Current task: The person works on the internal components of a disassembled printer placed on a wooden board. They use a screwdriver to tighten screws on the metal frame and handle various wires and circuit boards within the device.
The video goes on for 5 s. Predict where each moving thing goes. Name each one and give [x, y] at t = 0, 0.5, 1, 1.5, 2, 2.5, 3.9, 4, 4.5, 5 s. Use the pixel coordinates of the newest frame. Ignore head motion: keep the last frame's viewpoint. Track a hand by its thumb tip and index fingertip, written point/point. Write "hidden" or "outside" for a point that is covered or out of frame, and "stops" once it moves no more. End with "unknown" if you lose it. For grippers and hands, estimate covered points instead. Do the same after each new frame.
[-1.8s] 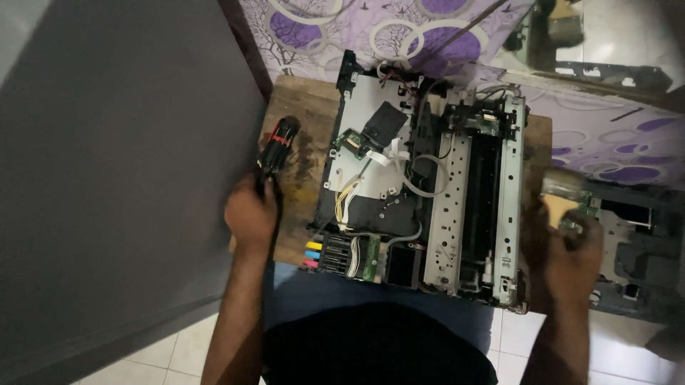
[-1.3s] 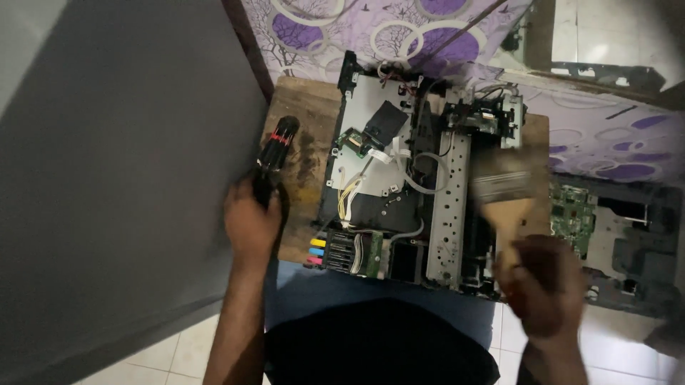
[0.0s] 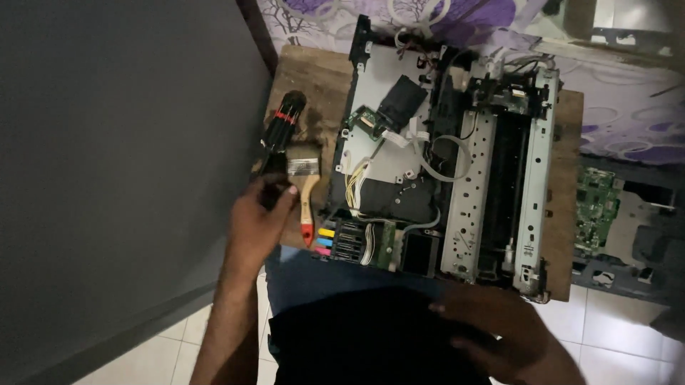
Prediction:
disassembled printer chassis: [443, 166] [443, 166] [455, 176] [463, 211] [497, 224] [493, 219] [457, 197] [454, 196] [459, 176] [474, 185]
left hand: [292, 189]/[291, 181] [306, 197]/[284, 169] [324, 184]/[326, 169] [362, 238]/[364, 218] [410, 293]/[414, 284] [363, 179]/[366, 147] [306, 211]/[308, 215] [283, 218]/[287, 220] [255, 236]/[270, 221] [315, 270]/[322, 205]
right hand: [451, 342]/[438, 308] [571, 319]/[582, 305] [521, 322]/[569, 289] [561, 316]/[599, 286] [678, 296]/[670, 259] [648, 302]/[621, 272] [657, 165]/[606, 142] [650, 160]/[614, 137] [654, 160]/[619, 119] [657, 168]/[625, 125]

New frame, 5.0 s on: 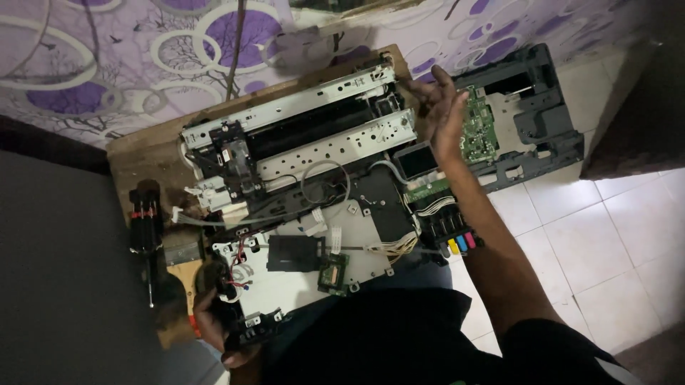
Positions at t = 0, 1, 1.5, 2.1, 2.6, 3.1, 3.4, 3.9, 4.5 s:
disassembled printer chassis: [321, 201] [321, 204] [323, 204] [324, 203] [336, 187] [327, 189] [327, 195] [324, 198] [319, 201]
left hand: [225, 361]/[216, 286] [214, 290]/[206, 266] [235, 364]/[222, 289] [221, 369]/[220, 294] [189, 263]/[185, 248] [195, 220]/[207, 228] [202, 233]/[201, 221] [212, 273]/[203, 259] [218, 278]/[203, 250]
right hand: [466, 95]/[433, 65] [463, 92]/[431, 65] [471, 93]/[432, 66] [465, 98]/[431, 73] [460, 91]/[427, 68] [457, 89]/[427, 66] [455, 92]/[425, 68] [459, 92]/[433, 67] [451, 93]/[427, 69]

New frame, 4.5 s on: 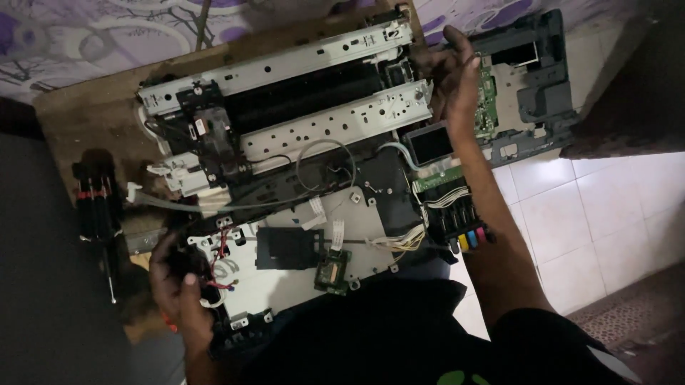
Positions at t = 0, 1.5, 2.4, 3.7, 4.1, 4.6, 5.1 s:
left hand: [191, 273]/[170, 238] [131, 294]/[122, 294] [395, 143]/[400, 149] [413, 155]/[410, 151] [410, 153]/[408, 154] [408, 158]/[405, 153] [416, 145]/[408, 150]
right hand: [476, 65]/[445, 30] [512, 225]/[489, 174] [481, 232]/[472, 226] [482, 244]/[478, 229] [464, 193]/[467, 166] [429, 197]/[421, 176] [426, 201]/[419, 177]

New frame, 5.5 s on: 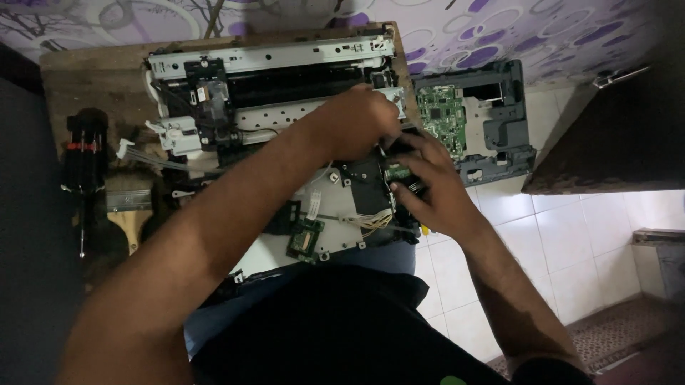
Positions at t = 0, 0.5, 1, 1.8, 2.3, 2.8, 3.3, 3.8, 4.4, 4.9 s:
left hand: [382, 133]/[380, 140] [378, 125]/[376, 130] [356, 124]/[353, 123] [360, 116]/[348, 126] [365, 120]/[352, 126] [366, 122]/[358, 125] [354, 123]/[354, 130] [355, 130]/[366, 129] [385, 125]/[387, 135] [389, 137]/[387, 135]
right hand: [393, 184]/[389, 161] [396, 187]/[390, 163] [379, 153]/[380, 136] [382, 140]/[378, 131] [381, 137]/[378, 134] [377, 149]/[376, 140] [379, 151]/[378, 134] [382, 154]/[379, 136] [423, 179]/[422, 160] [399, 182]/[398, 156]

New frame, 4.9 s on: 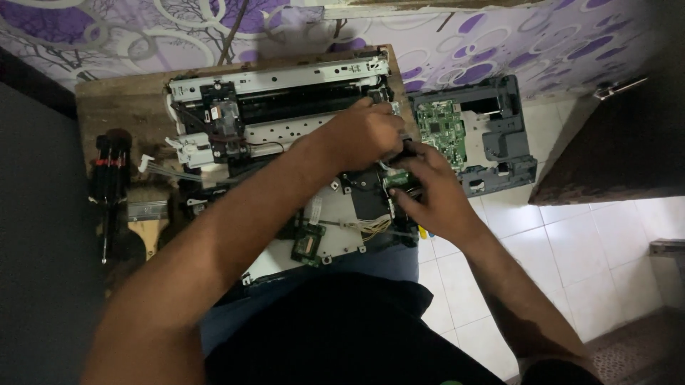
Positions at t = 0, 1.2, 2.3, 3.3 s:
left hand: [386, 148]/[384, 146] [378, 162]/[382, 158] stops
right hand: [395, 188]/[393, 164] [431, 229]/[431, 219] [434, 229]/[432, 208] [435, 227]/[424, 223]

